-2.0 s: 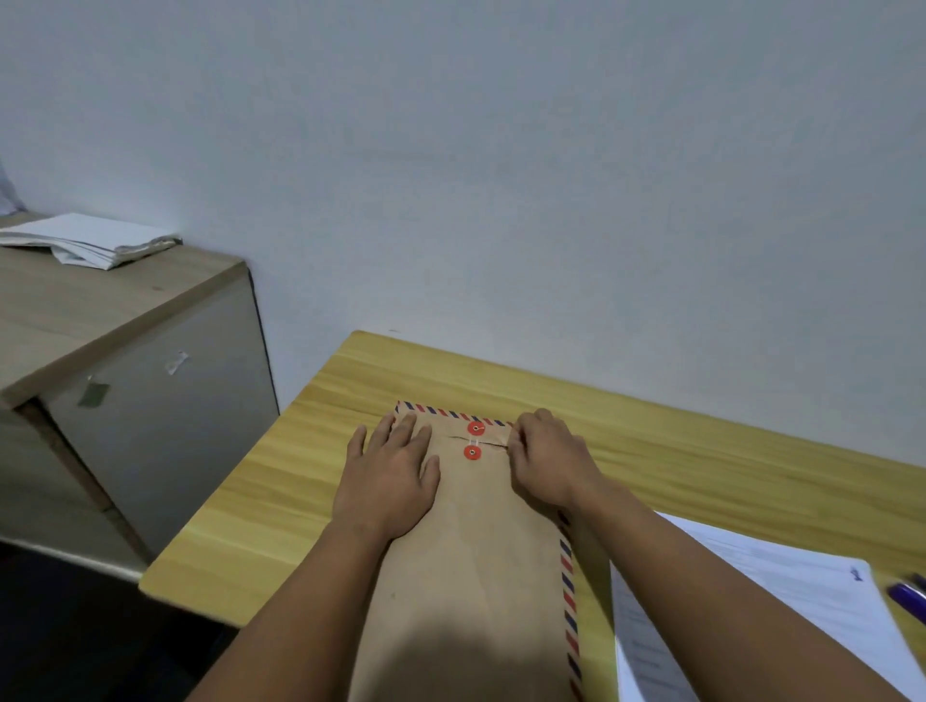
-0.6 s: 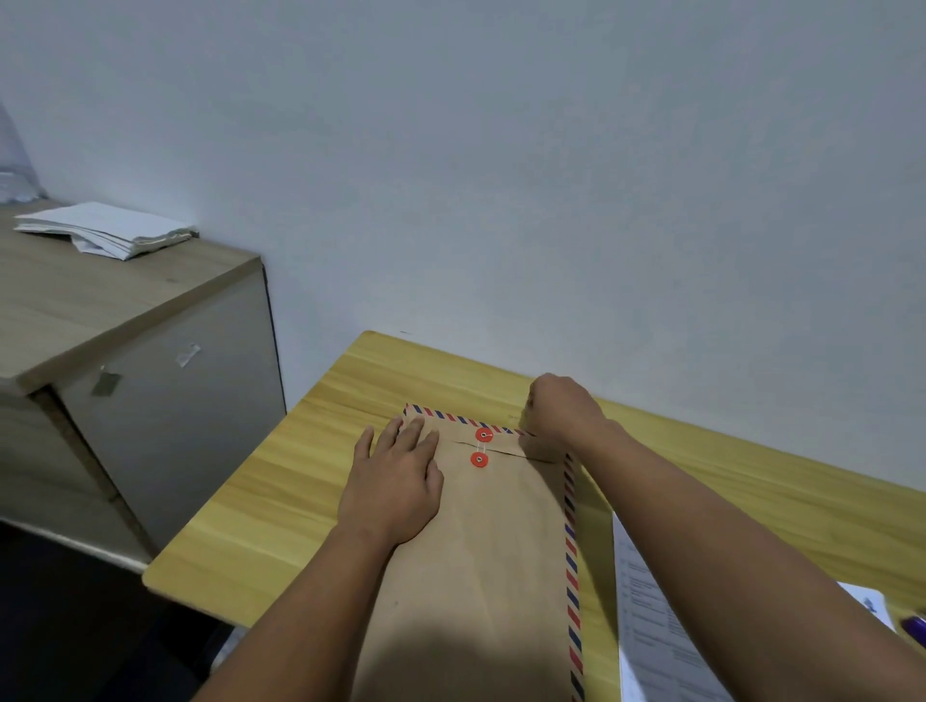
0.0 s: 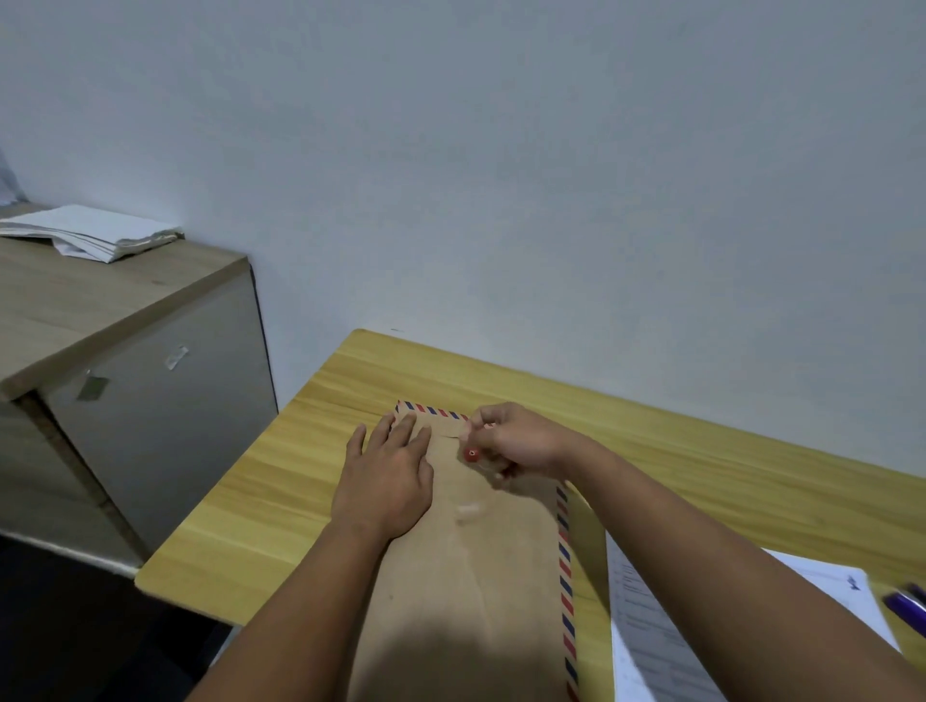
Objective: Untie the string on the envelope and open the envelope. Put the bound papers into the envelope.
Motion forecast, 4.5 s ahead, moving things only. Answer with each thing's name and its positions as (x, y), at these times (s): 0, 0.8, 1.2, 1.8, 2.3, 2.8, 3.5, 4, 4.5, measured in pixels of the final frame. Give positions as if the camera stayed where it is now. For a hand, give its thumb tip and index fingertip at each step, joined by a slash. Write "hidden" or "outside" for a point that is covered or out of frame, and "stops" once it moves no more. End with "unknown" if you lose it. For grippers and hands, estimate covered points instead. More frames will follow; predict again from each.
brown string-tie envelope with striped border: (469, 557) (467, 552) (468, 551) (469, 535) (423, 488) (430, 484) (463, 477) (459, 479) (472, 477)
stapled white printed papers: (687, 651) (687, 651) (687, 651) (687, 651) (687, 651) (687, 651) outside outside outside
left hand: (423, 457)/(426, 424) (422, 455)/(430, 432) (421, 458)/(429, 430) (449, 465)/(444, 421) (568, 487)/(536, 455) (582, 527)/(551, 459) (560, 523)/(576, 518) (573, 529)/(583, 481) (593, 527)/(613, 485)
right hand: (463, 444)/(469, 446) (443, 384)/(443, 399) (514, 441)/(526, 453) (497, 409)/(510, 423) (592, 473)/(596, 470) (774, 574)/(785, 537) (823, 663)/(887, 672) outside outside

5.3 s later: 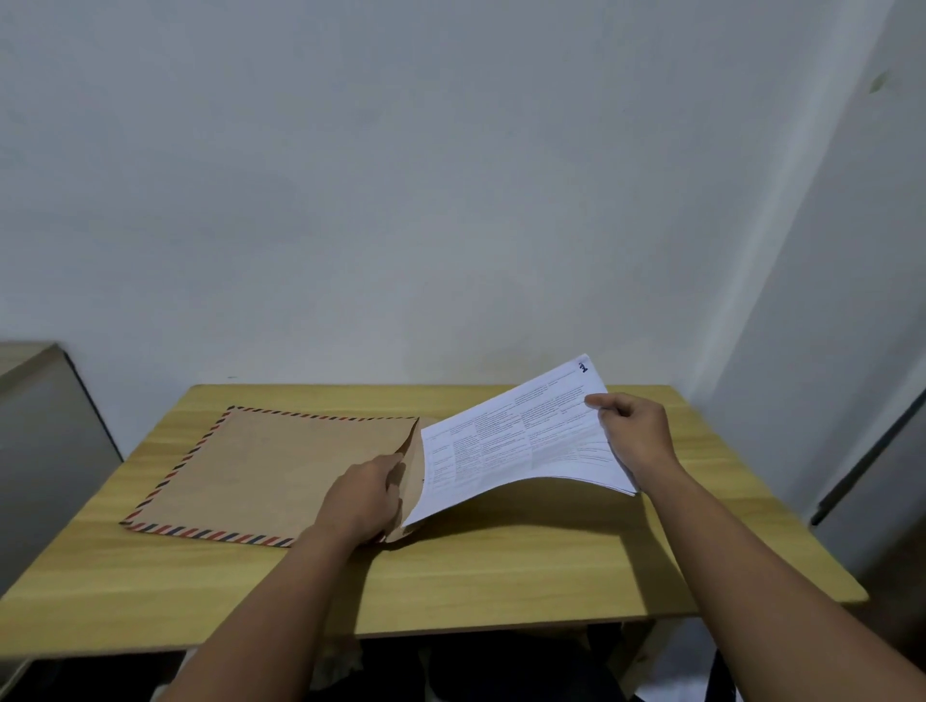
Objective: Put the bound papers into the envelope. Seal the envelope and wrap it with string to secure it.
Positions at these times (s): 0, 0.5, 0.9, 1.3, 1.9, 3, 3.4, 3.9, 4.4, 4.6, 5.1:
brown string-tie envelope with striped border: (282, 473) (284, 474) (291, 469) (288, 473) (311, 474) (323, 489) (352, 508) (446, 503) (442, 513) stops
stapled white printed papers: (518, 440) (514, 444) (509, 455) (482, 463) (444, 473) hidden hidden hidden hidden hidden hidden
left hand: (389, 476)/(398, 449) (388, 490)/(394, 448) (376, 475)/(393, 446) (397, 469)/(406, 461) (411, 473)/(421, 447) (429, 482)/(437, 444) (484, 485)/(471, 442) (428, 490)/(426, 452) (443, 490)/(416, 452) (429, 468)/(408, 425) (420, 447)/(415, 416)
right hand: (610, 413)/(589, 401) (603, 427)/(586, 413) (598, 422)/(578, 415) (568, 422)/(551, 414) (501, 450)/(489, 431) (439, 467)/(419, 463) (486, 501)/(480, 482) (509, 420)/(502, 414) (435, 432)/(436, 422) (432, 443)/(432, 424) (460, 424)/(454, 427)

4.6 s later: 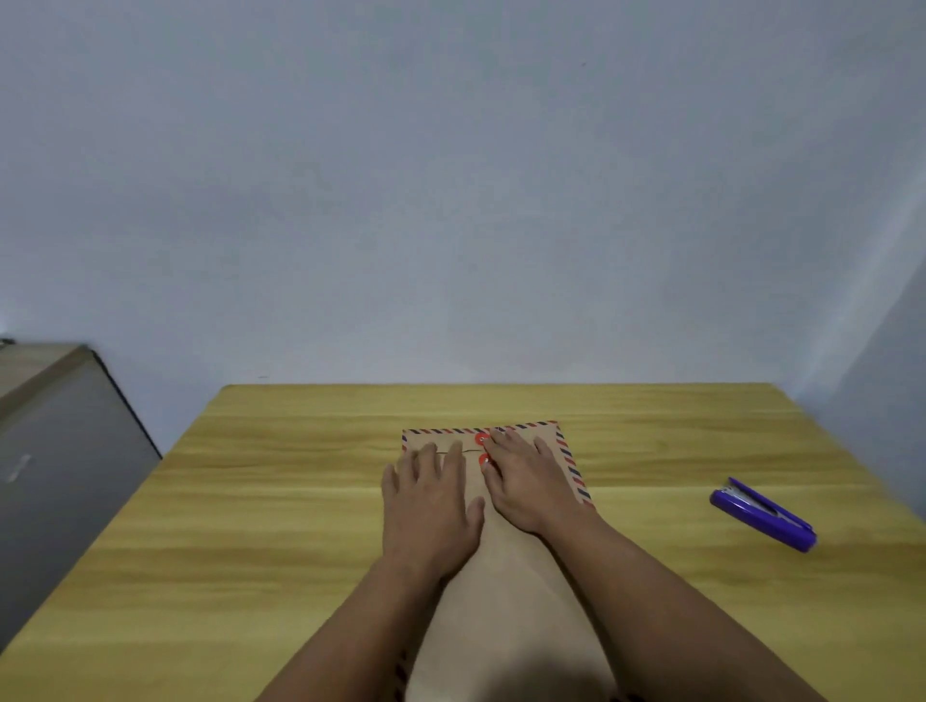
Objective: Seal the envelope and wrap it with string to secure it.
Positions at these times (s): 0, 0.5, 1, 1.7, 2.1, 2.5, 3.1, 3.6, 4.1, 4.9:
left hand: (482, 495)/(455, 440) (470, 465)/(462, 425) stops
right hand: (484, 459)/(483, 434) (515, 435)/(509, 437) (503, 435)/(508, 433) (498, 437)/(508, 433) (537, 426)/(537, 426) (502, 427)/(510, 438) (497, 430)/(500, 432) (500, 437)/(507, 436) (490, 425)/(490, 423) (494, 434)/(502, 432)

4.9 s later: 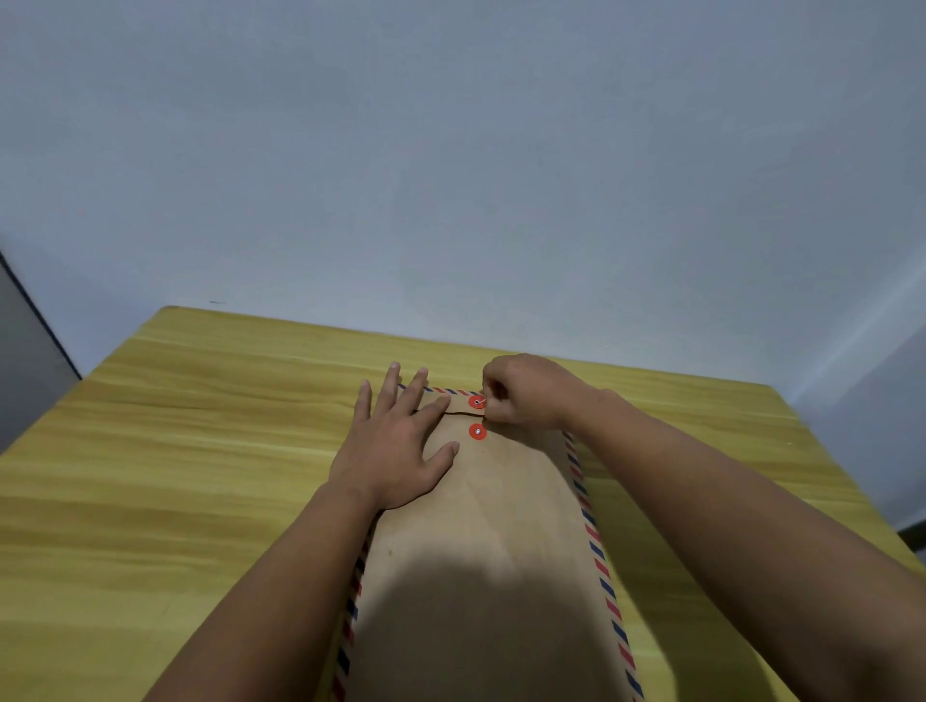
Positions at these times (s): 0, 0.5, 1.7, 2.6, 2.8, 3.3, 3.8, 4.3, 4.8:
left hand: (456, 441)/(448, 392) (454, 440)/(448, 395) (455, 439)/(447, 396) (451, 441)/(446, 397) (451, 442)/(446, 398) (452, 439)/(457, 403) (451, 435)/(468, 411) (454, 442)/(450, 398) (454, 441)/(450, 397)
right hand: (489, 407)/(498, 405) (506, 367)/(500, 361) (512, 436)/(514, 450) (470, 413)/(474, 427) (478, 406)/(480, 419) (500, 391)/(503, 401) (480, 386)/(482, 393) (483, 401)/(485, 414) (498, 442)/(519, 456)

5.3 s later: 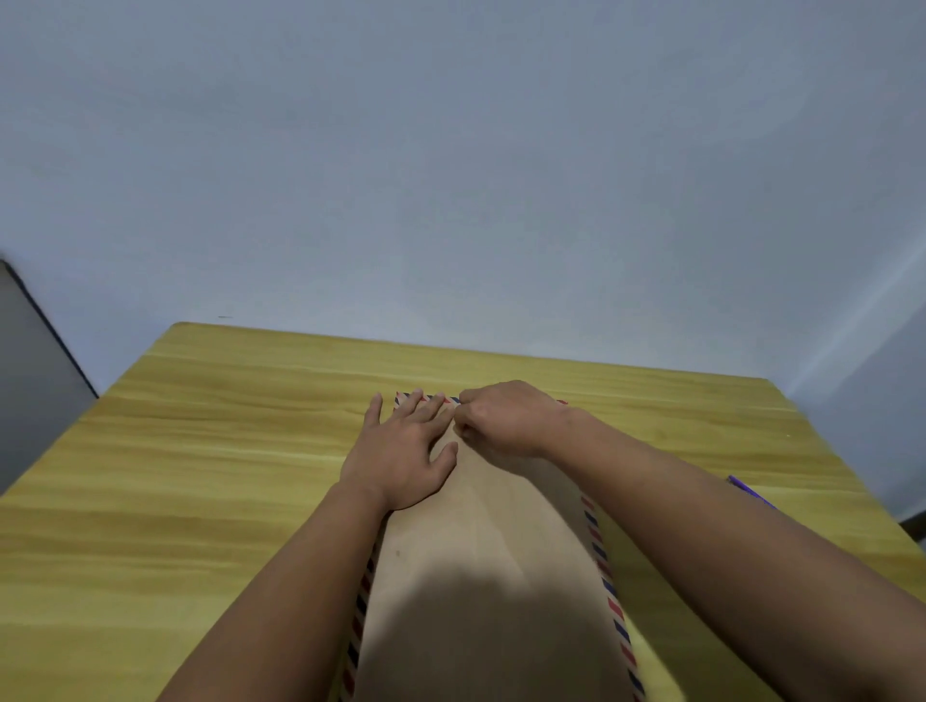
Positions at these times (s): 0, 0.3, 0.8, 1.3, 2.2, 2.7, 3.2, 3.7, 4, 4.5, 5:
right hand: (464, 420)/(470, 424) (467, 395)/(472, 400) (496, 414)/(499, 428) (464, 425)/(468, 432) (519, 405)/(513, 410) (475, 394)/(475, 392) (477, 450)/(484, 463) (513, 419)/(513, 431) (493, 401)/(497, 410) (489, 394)/(490, 405) (518, 409)/(531, 413)

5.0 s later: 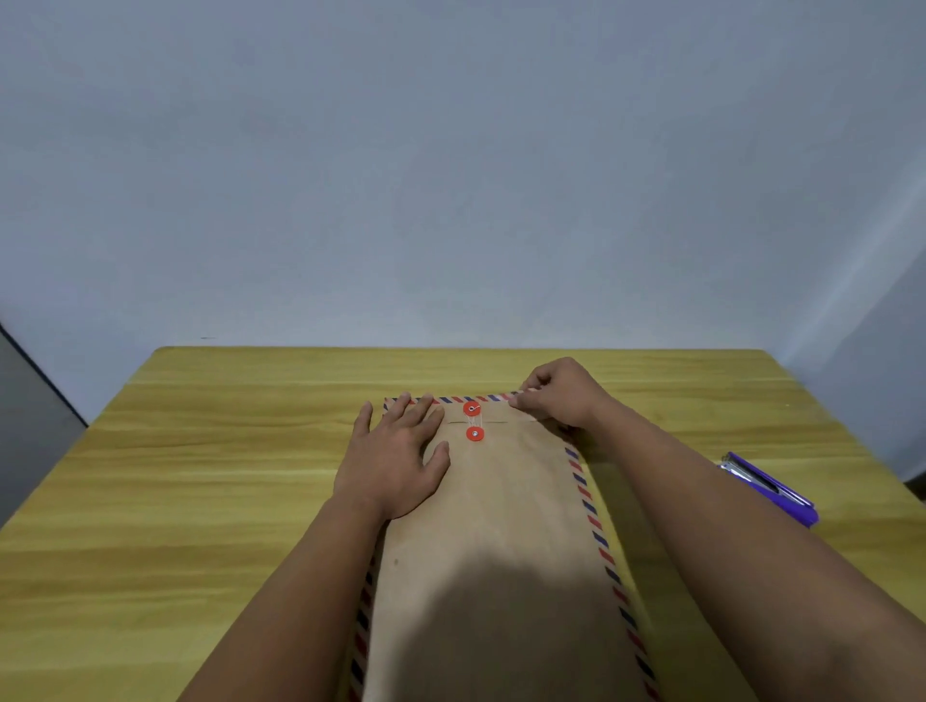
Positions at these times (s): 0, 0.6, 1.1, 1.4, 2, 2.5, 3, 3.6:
brown string-tie envelope with striped border: (488, 541) (506, 540) (535, 478) (533, 395) (519, 459) (513, 509) (508, 464) (506, 467)
left hand: (444, 442)/(438, 403) (476, 465)/(455, 425) (564, 402)/(580, 374) (459, 288)/(510, 254) (437, 410)/(413, 340) (482, 494)/(459, 439) (479, 449)/(459, 405) (474, 454)/(454, 408)
right hand: (511, 404)/(525, 406) (576, 495)/(585, 495) (606, 292)/(602, 334) (686, 277)/(733, 270) (596, 435)/(641, 393) (524, 480)/(548, 430) (516, 438)/(538, 398) (515, 444)/(536, 401)

